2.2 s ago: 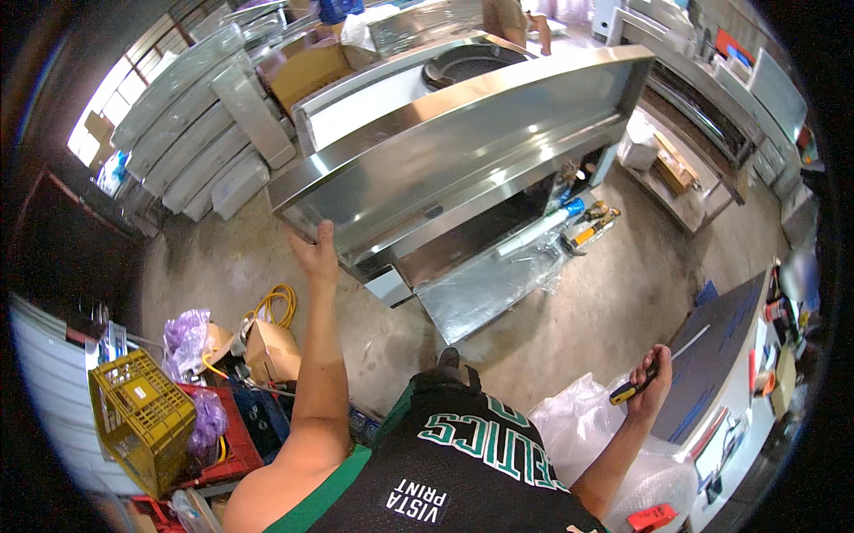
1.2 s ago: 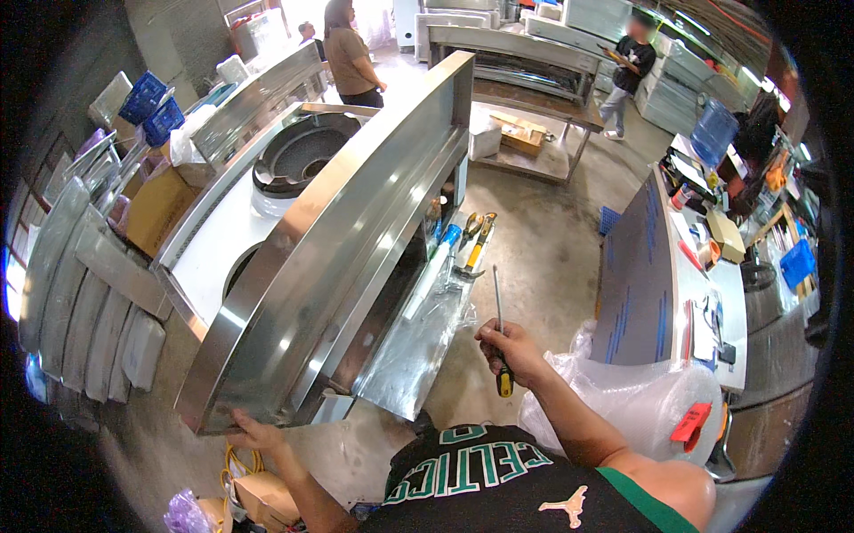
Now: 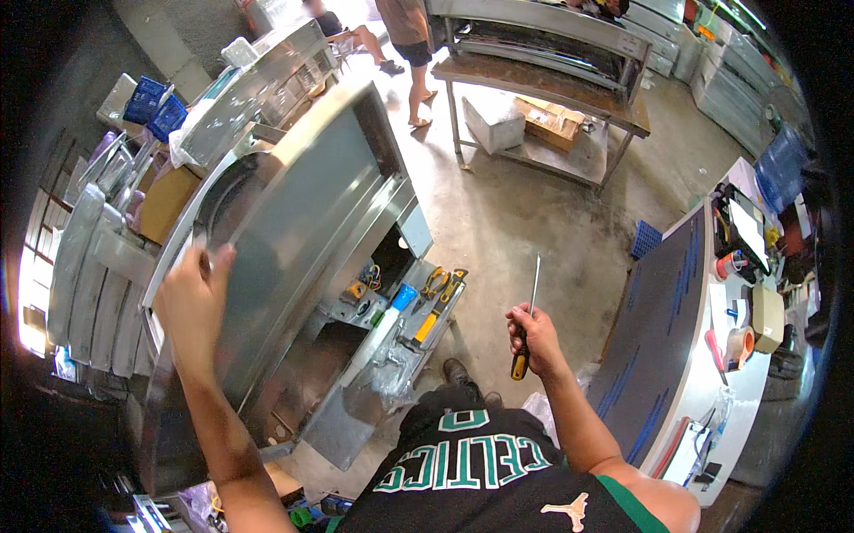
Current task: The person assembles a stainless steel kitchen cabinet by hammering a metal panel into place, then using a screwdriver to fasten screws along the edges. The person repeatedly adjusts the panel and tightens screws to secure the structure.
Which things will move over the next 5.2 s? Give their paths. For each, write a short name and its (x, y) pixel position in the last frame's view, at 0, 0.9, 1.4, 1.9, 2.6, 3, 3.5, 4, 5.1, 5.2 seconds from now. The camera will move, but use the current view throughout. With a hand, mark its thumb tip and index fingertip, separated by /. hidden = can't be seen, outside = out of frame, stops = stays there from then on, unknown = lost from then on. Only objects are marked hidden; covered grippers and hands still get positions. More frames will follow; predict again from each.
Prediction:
yellow and black screwdriver: (528, 321) (463, 204) (441, 216) (457, 206) (475, 195) (481, 209) (451, 171) (421, 187) (405, 198) (405, 197)
long stainless steel shelf panel: (280, 260) (323, 186) (356, 147) (343, 140) (226, 183) (236, 218) (223, 233) (234, 231) (268, 178) (268, 177)
left hand: (230, 247)/(204, 265) (233, 241)/(191, 264) (291, 166)/(233, 195) (259, 118)/(228, 125) (192, 99)/(179, 120) (228, 137)/(221, 152) (218, 169)/(209, 182) (216, 166)/(202, 161) (250, 217)/(228, 211) (253, 216)/(232, 209)
right hand: (515, 308)/(511, 316) (456, 202)/(449, 212) (444, 213)/(448, 230) (448, 197)/(451, 214) (463, 192)/(464, 202) (467, 206)/(468, 216) (442, 173)/(443, 182) (422, 189)/(422, 194) (412, 196)/(414, 197) (411, 196)/(413, 196)

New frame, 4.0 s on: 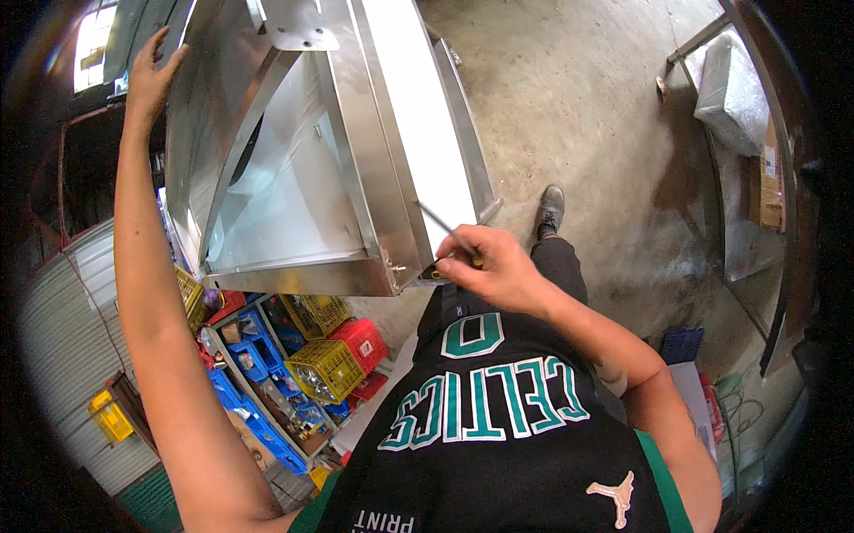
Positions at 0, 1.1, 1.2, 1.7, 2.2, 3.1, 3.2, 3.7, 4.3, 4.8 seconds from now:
yellow and black screwdriver: (462, 243) (413, 254) (414, 254) (418, 255) (451, 233) (423, 228) (424, 228) (424, 228) (426, 228) (435, 226)
long stainless steel shelf panel: (220, 113) (219, 125) (219, 125) (216, 92) stops
left hand: (180, 45)/(167, 30) (182, 257)/(160, 242) (184, 257)/(162, 242) (235, 261)/(216, 246) (350, 270)/(334, 248) (339, 259)/(329, 238) (339, 258)/(329, 237) (339, 258)/(331, 238) stops
right hand: (446, 263)/(449, 257) (418, 268)/(427, 262) (418, 268)/(426, 262) (417, 269)/(424, 263) (431, 257)/(442, 252) (399, 263)/(424, 256) (398, 264)/(424, 256) (400, 263)/(422, 256) (402, 257)/(424, 252) (409, 248)/(426, 246)

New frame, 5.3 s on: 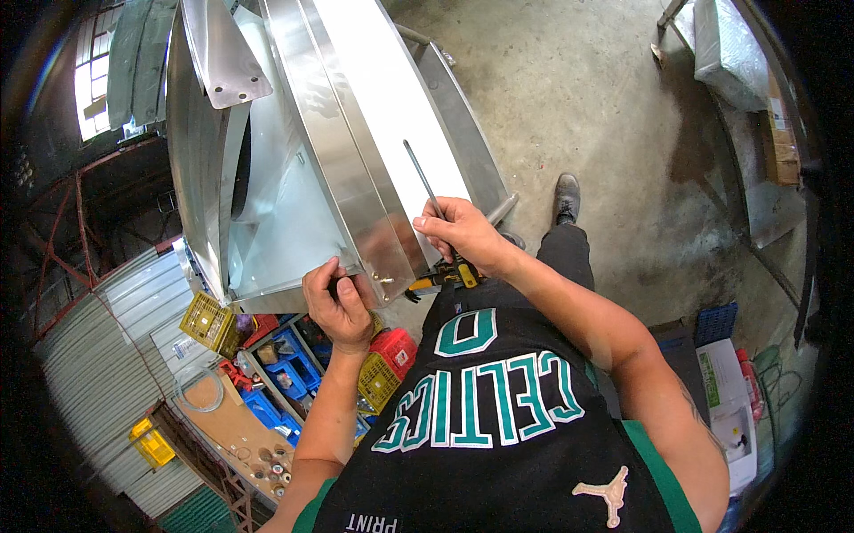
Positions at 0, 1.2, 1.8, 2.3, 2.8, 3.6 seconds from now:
yellow and black screwdriver: (440, 217) (419, 243) (409, 256) (408, 256) (406, 256) (421, 252)
right hand: (414, 221)/(428, 232) (410, 281)/(412, 271) (402, 285)/(405, 272) (403, 287)/(406, 273) (400, 282)/(405, 271) (406, 280)/(418, 274)

